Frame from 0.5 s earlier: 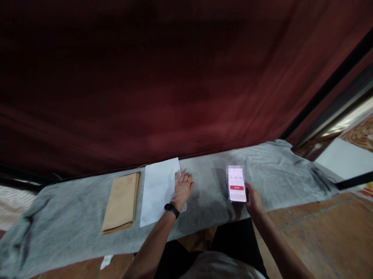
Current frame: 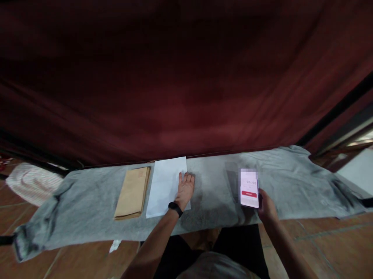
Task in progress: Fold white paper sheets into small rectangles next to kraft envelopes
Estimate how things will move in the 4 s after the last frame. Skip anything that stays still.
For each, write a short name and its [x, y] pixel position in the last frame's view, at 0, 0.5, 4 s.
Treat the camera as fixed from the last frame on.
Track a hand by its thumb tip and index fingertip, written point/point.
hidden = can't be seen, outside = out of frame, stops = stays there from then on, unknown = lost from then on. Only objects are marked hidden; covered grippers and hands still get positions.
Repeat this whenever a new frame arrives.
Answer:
smartphone in a lavender case: [249, 188] [258, 181] [271, 179]
left hand: [188, 183]/[192, 178] [189, 184]/[193, 178] [204, 226]/[197, 240]
right hand: [250, 200]/[250, 190] [264, 179]/[260, 183] [231, 202]/[228, 193]

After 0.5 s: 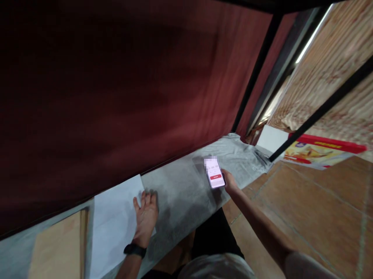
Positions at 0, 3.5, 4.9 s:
smartphone in a lavender case: [214, 173] [224, 167] [224, 167]
white paper sheet: [118, 225] [118, 225] [128, 227]
left hand: [151, 205]/[155, 196] [160, 256]/[159, 276] [121, 248]/[107, 241]
right hand: [218, 170]/[217, 174] [198, 203]/[194, 195] [158, 209]/[158, 208]

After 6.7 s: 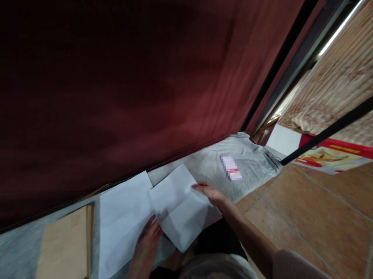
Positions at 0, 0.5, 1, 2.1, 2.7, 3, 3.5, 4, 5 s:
white paper sheet: [181, 205] [167, 162] [190, 190] [189, 197] stops
left hand: [159, 219]/[157, 216] [156, 186]/[152, 181] [164, 204]/[167, 191] [165, 211]/[169, 201] [194, 184]/[193, 175] [180, 191]/[177, 181] [187, 232]/[191, 215] [182, 232]/[190, 216] unknown
right hand: [192, 187]/[190, 188] [198, 166]/[195, 161] [209, 189]/[207, 186] [208, 200]/[203, 193] [212, 216]/[200, 201] [213, 214]/[200, 200] [211, 213]/[201, 198] [194, 201]/[188, 193] [188, 177]/[188, 168]

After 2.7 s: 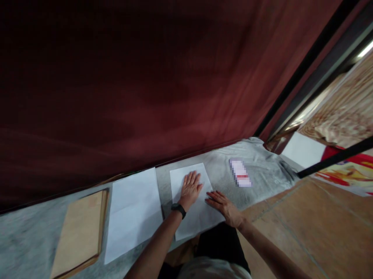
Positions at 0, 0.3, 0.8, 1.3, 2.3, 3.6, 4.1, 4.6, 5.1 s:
left hand: [201, 185]/[200, 175] [186, 189]/[184, 179] [190, 231]/[195, 215] [185, 230]/[194, 215] unknown
right hand: [216, 219]/[205, 202] [217, 217]/[206, 201] [215, 216]/[207, 199] [199, 201]/[193, 192] [196, 177]/[195, 168] [237, 177]/[248, 169] [237, 177]/[249, 168] [201, 206]/[197, 194] [202, 201]/[197, 190]

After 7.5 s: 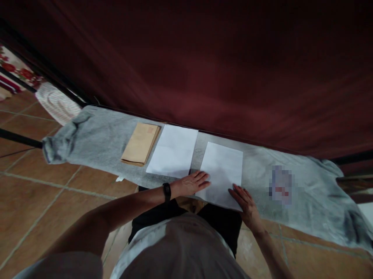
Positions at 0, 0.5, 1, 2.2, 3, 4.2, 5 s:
white paper sheet: [221, 174] [221, 174] [220, 174] [225, 166] [222, 159] stops
left hand: [199, 187]/[210, 184] [195, 185]/[207, 183] [196, 180]/[207, 177] [205, 172]/[206, 173] [207, 157]/[204, 158] [208, 155]/[205, 156] [209, 157]/[214, 151]
right hand: [240, 206]/[231, 191] [239, 205]/[230, 192] [243, 198]/[233, 190] [242, 186]/[238, 186] [240, 169]/[241, 167] [224, 165]/[229, 156] [223, 166]/[229, 157]

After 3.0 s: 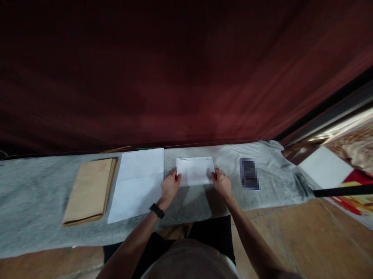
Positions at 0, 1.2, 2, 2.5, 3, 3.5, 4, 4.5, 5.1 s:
left hand: [179, 175]/[177, 177] [179, 173]/[177, 174] [181, 175]/[185, 166] [195, 183]/[198, 174] [193, 184]/[197, 176] [193, 182]/[194, 173] [193, 182]/[194, 171] [193, 182]/[193, 171] [189, 185]/[187, 173]
right hand: [213, 174]/[214, 172] [198, 176]/[200, 166] [198, 178]/[200, 167] [199, 179]/[200, 168] [206, 178]/[208, 168] [194, 172]/[194, 164] [206, 165]/[209, 156] [200, 175]/[201, 164] [210, 175]/[214, 167]

